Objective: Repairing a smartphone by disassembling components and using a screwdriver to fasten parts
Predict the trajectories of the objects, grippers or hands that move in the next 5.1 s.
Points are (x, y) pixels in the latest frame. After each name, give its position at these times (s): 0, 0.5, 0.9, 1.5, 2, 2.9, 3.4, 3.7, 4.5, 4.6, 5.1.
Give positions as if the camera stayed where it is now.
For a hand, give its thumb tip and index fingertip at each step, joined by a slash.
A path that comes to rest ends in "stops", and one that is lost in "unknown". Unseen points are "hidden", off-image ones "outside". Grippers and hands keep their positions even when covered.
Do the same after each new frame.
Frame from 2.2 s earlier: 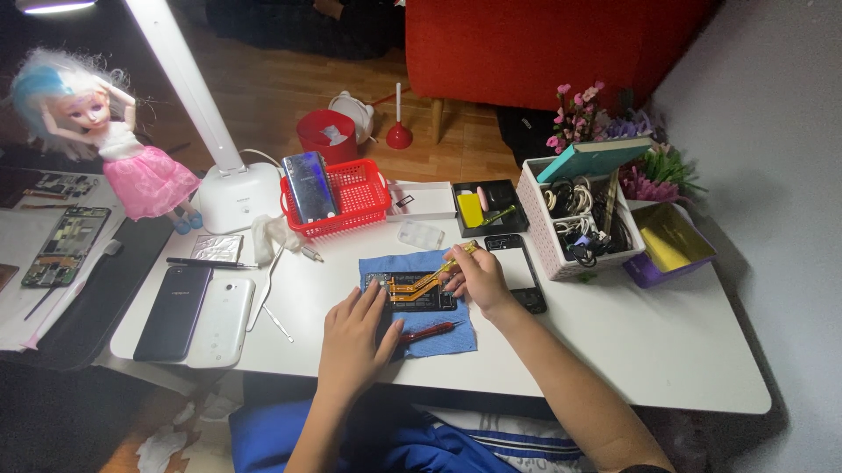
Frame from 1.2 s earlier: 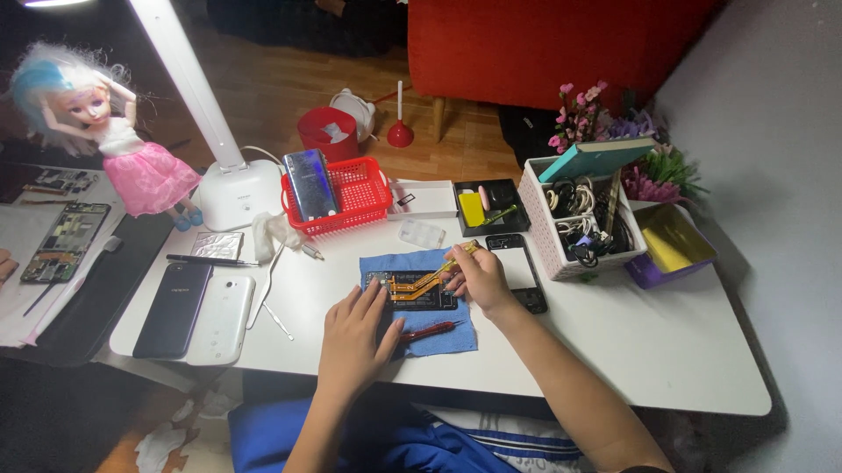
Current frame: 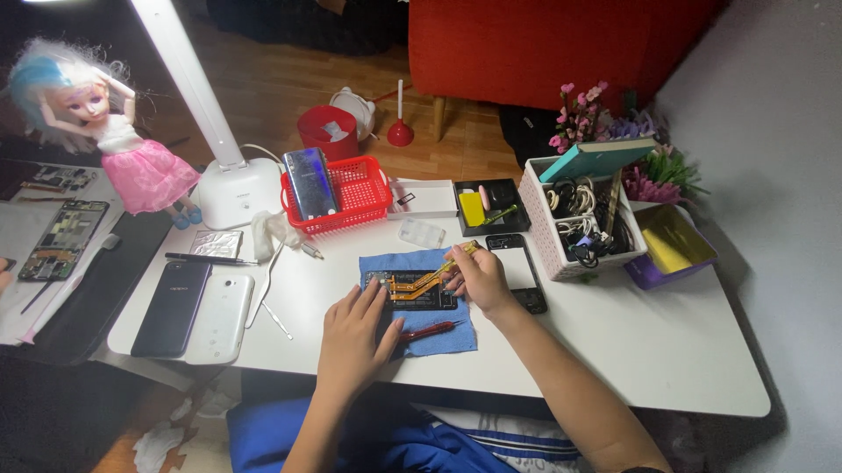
gold precision screwdriver: (453, 263) (451, 263) (453, 265) (452, 263) (451, 262) (451, 261) (452, 262) (452, 270) (414, 343) stops
left hand: (400, 323)/(384, 288) (400, 320)/(382, 289) (399, 325)/(382, 292) (401, 323)/(384, 290) (399, 322)/(382, 288) (399, 322)/(381, 288) (386, 319)/(383, 304) stops
right hand: (455, 248)/(446, 259) (456, 247)/(449, 259) (459, 247)/(451, 260) (458, 248)/(449, 259) (458, 247)/(448, 257) (459, 248)/(449, 257) (458, 249)/(449, 255) (441, 269)/(447, 271) (403, 333)/(405, 332) stops

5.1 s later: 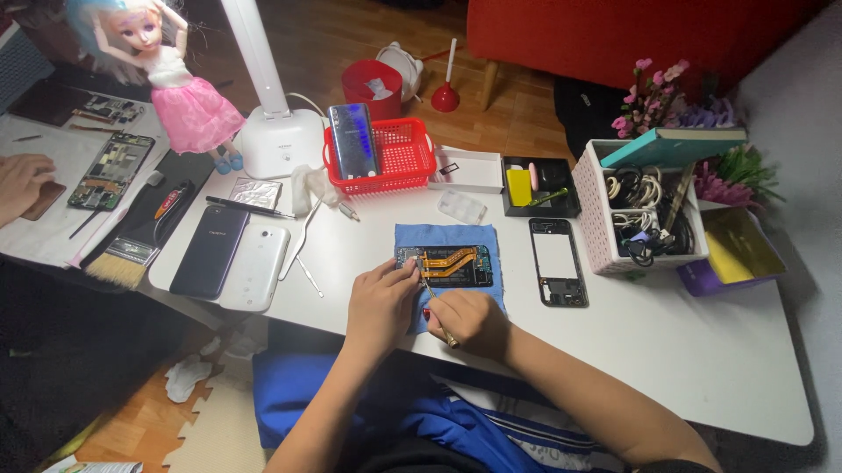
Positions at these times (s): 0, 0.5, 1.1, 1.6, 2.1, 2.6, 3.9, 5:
gold precision screwdriver: (441, 319) (438, 311) (500, 295) (497, 295) (494, 291) (487, 293) (451, 299) (498, 278)
right hand: (431, 309)/(433, 306) (429, 309)/(430, 300) (487, 284)/(484, 285) (488, 282)/(483, 284) (485, 282)/(477, 277) (477, 286)/(467, 282) (437, 293)/(433, 287) (488, 267)/(478, 261)

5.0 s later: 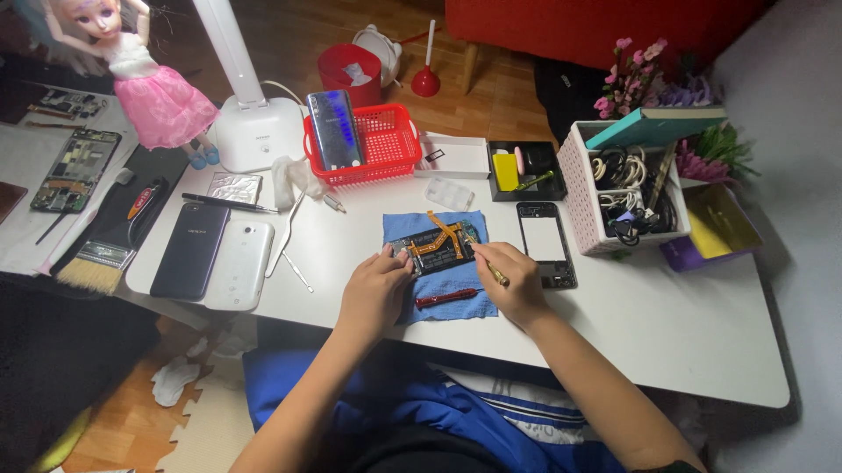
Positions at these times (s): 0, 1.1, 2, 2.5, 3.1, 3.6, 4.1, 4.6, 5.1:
gold precision screwdriver: (489, 265) (497, 253) (503, 247) (524, 239) (497, 263) (509, 259) (507, 262) (508, 258) (502, 256)
orange flex ribbon cable: (442, 236) (446, 233) (446, 235) (461, 157) (456, 164) stops
left hand: (408, 276)/(413, 267) (457, 254)/(425, 239) (420, 249)/(417, 249) (447, 149)/(447, 146) (406, 278)/(397, 254) (407, 267)/(403, 243) (470, 281)/(472, 262) stops
right hand: (479, 254)/(469, 249) (484, 245)/(477, 238) (490, 238)/(485, 233) (514, 226)/(509, 222) (482, 252)/(475, 252) (499, 256)/(490, 252) (495, 258)/(485, 252) stops

